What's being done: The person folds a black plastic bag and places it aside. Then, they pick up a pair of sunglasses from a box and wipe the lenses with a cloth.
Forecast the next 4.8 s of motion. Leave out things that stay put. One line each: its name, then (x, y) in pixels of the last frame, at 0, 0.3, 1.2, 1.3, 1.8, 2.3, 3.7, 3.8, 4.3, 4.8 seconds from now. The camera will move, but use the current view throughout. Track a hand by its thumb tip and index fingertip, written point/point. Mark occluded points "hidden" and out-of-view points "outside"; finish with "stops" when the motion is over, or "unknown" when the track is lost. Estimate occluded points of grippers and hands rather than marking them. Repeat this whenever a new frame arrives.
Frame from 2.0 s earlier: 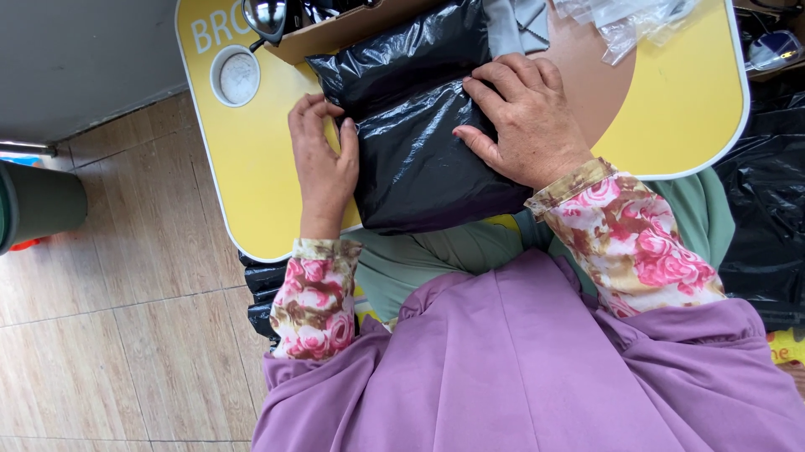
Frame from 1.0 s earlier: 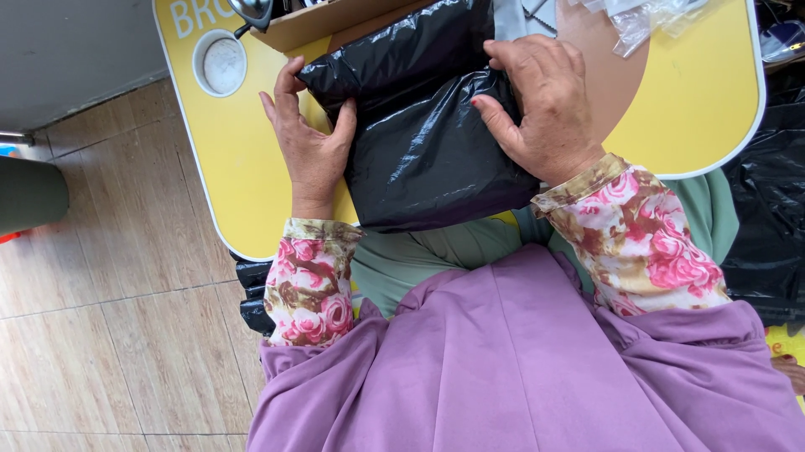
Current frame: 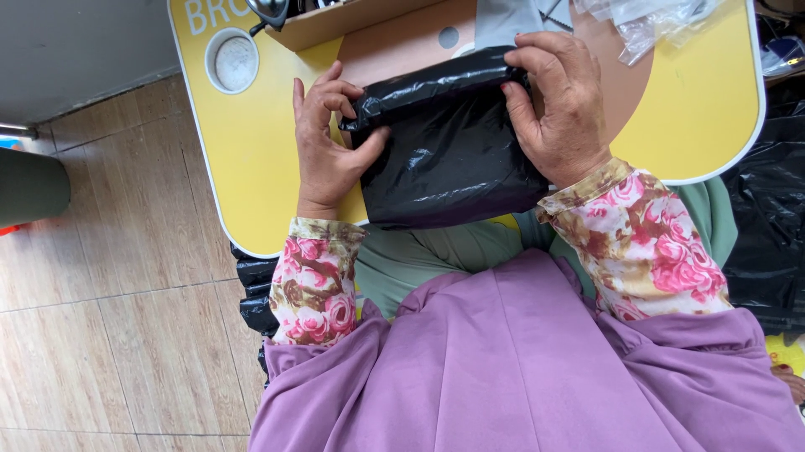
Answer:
left hand: (380, 128)/(350, 120) (373, 119)/(358, 133) (366, 133)/(342, 86) (366, 134)/(345, 89) (370, 130)/(348, 79) (354, 111)/(327, 74) (375, 132)/(359, 110) (374, 130)/(359, 111) (362, 122)/(358, 95) (373, 131)/(358, 105)
right hand: (509, 79)/(510, 58) (514, 95)/(510, 79) (510, 76)/(530, 24) (515, 73)/(526, 26) (534, 57)/(537, 60) (510, 103)/(519, 33) (515, 96)/(510, 71) (490, 119)/(501, 71) (493, 96)/(499, 70) (500, 102)/(538, 17)

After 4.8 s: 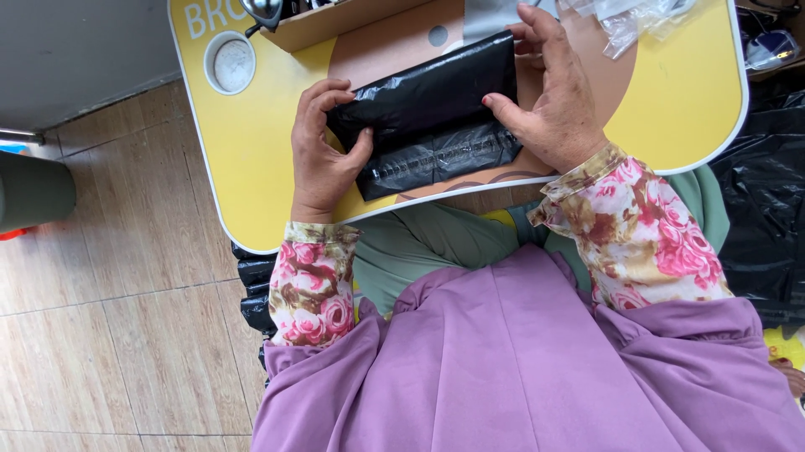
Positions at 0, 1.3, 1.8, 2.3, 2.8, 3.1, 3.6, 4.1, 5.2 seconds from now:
black plastic bag: (430, 116) (433, 154) (350, 195) (224, 287) (265, 273) (271, 271) (267, 272) (230, 260) (230, 260)
left hand: (366, 126)/(350, 100) (385, 189)/(353, 143) (291, 221)/(269, 181) (201, 297)/(153, 278) (245, 283)/(227, 266) (250, 283)/(237, 267) (292, 267)/(274, 255) (236, 265)/(223, 245) (401, 41)/outside
right hand: (489, 95)/(522, 10) (508, 148)/(516, 89) (440, 177)/(435, 141) (317, 266)/(306, 262) (323, 262)/(311, 254) (320, 267)/(316, 258) (321, 285)/(320, 265) (323, 299)/(309, 293) outside

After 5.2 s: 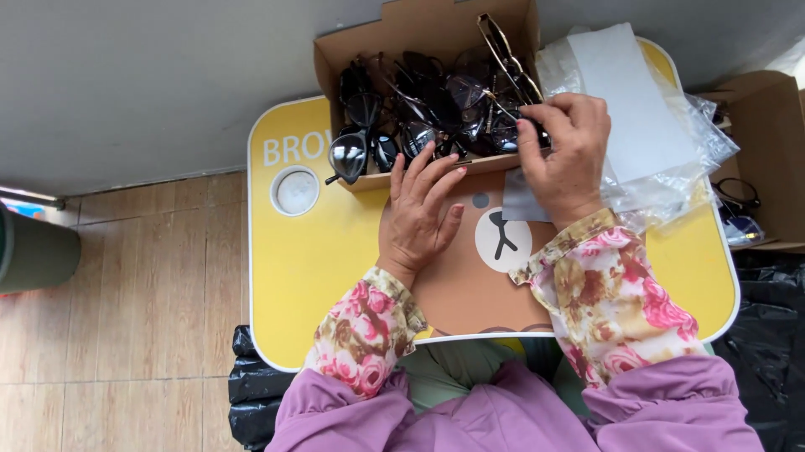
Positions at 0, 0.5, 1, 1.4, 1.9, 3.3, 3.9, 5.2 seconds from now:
gold-framed sunglasses: (509, 65) (509, 65) (512, 65) (533, 67) (461, 131) (445, 198) stops
gray cleaning cloth: (523, 197) (523, 197) (523, 197) (523, 197) (523, 197) (526, 195) (485, 198) (457, 200)
left hand: (461, 206)/(466, 168) (452, 206)/(454, 180) (454, 204)/(455, 184) (455, 202)/(453, 183) (439, 211)/(440, 153) (448, 192)/(478, 186) (451, 193)/(474, 230) (437, 188)/(457, 201)
right hand: (521, 122)/(525, 111) (552, 102)/(552, 91) (548, 107)/(543, 108) (575, 101)/(570, 108) (528, 143)/(524, 139) (537, 195)/(546, 187) (497, 189)/(494, 184) (470, 217)/(464, 215)

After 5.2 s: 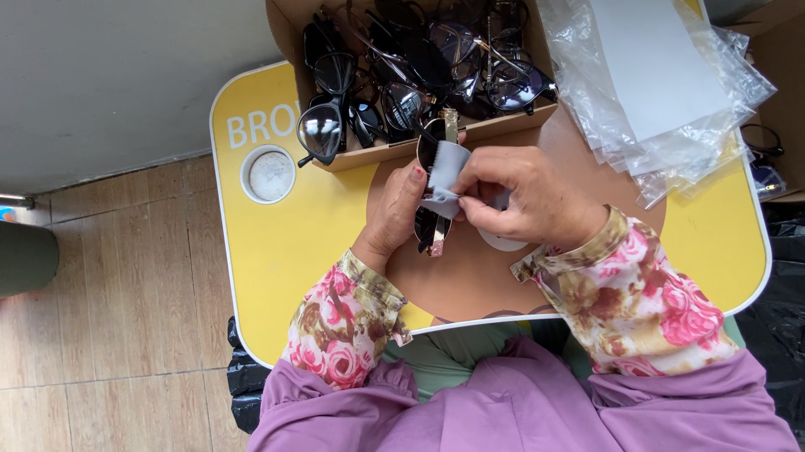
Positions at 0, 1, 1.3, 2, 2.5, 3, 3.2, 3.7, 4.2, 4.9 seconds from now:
gold-framed sunglasses: (435, 182) (437, 182) (439, 185) (455, 194) (450, 193) (429, 177) (427, 177) (436, 183) (436, 187) (432, 181)
gray cleaning cloth: (448, 180) (463, 194) (472, 192) (485, 145) (489, 155) (474, 246) (466, 234) (483, 139) (451, 153) (440, 176)
left hand: (424, 166)/(448, 179) (425, 167)/(463, 146) (423, 168)/(454, 183) (449, 186)/(447, 203) (443, 177)/(467, 172) (413, 162)/(453, 129) (411, 157)/(460, 140) (428, 164)/(455, 197) (423, 164)/(440, 184) (432, 182)/(436, 158)
right hand: (463, 198)/(456, 196) (450, 197)/(446, 198) (459, 176)/(453, 176) (458, 157)/(456, 134) (470, 163)/(467, 144) (487, 252)/(471, 232) (474, 230)/(458, 224) (515, 118)/(527, 106) (451, 173)/(456, 130) (464, 169)/(435, 171)

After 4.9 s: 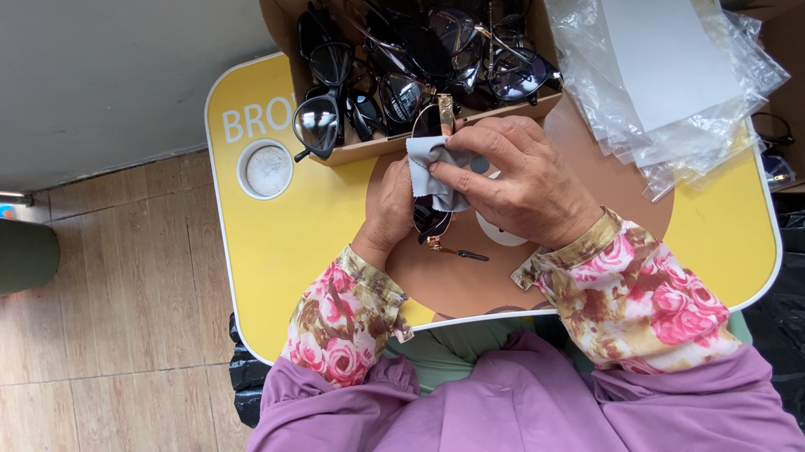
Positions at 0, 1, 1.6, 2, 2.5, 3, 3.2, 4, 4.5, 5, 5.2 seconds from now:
gold-framed sunglasses: (431, 176) (441, 185) (448, 187) (434, 178) (436, 182) stops
gray cleaning cloth: (438, 172) (477, 148) (520, 110) (535, 92) (467, 140) (442, 146) (441, 140) (446, 136) (440, 127) (442, 138) (437, 136)
left hand: (431, 177)/(435, 152) (435, 162)/(456, 218) (440, 165)/(466, 208) (422, 153)/(467, 132) (422, 159)/(469, 170) (416, 152)/(464, 177) (422, 155)/(464, 198) (425, 153)/(460, 206) (422, 154)/(468, 177) (420, 152)/(462, 193) (430, 157)/(466, 195)
right hand: (463, 164)/(433, 166) (492, 159)/(479, 136) (525, 120)/(518, 102) (526, 101)/(519, 92) (486, 131)/(480, 127) (461, 155)/(443, 144) (464, 151)/(452, 134) (472, 142)/(455, 133) (463, 143)/(445, 120) (461, 146)/(447, 133) (461, 150)/(441, 141)

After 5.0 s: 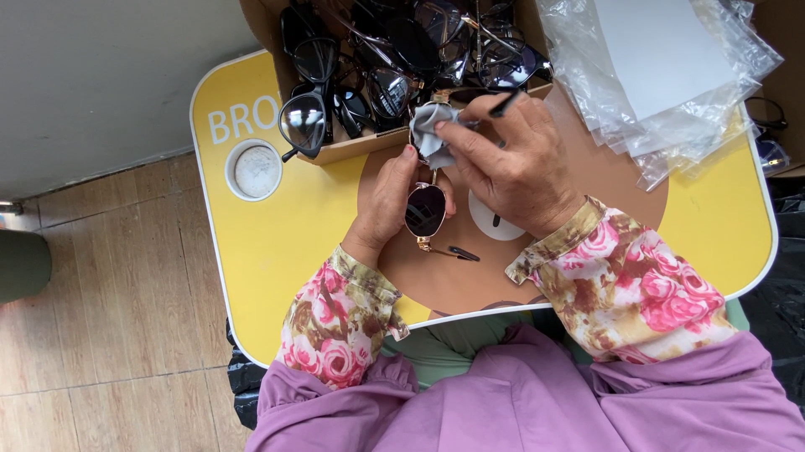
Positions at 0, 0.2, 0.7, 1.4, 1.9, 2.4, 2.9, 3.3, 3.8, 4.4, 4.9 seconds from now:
gold-framed sunglasses: (430, 175) (434, 177) (431, 174) (417, 166) (413, 159) (414, 159) (417, 161) (414, 158) (417, 162) (432, 175) (433, 175)
gray cleaning cloth: (434, 133) (429, 131) (427, 136) (436, 181) (415, 193) (421, 198) (420, 206) (422, 195) (428, 185) (437, 137) (444, 130)
left hand: (412, 148)/(457, 188) (423, 152)/(461, 190) (415, 150)/(461, 177) (400, 139)/(442, 114) (394, 135)/(435, 103) (395, 135)/(435, 101) (398, 136)/(439, 104) (395, 135)/(435, 100) (399, 138)/(447, 132) (423, 149)/(448, 174) (425, 151)/(446, 192)
right hand: (454, 140)/(439, 128) (454, 145)/(433, 136) (451, 151)/(433, 142) (445, 181)/(435, 176) (423, 192)/(412, 185) (431, 188)/(428, 195) (427, 200)/(422, 206) (431, 188)/(432, 195) (436, 180)/(439, 178) (451, 139)/(438, 128) (456, 128)/(445, 111)

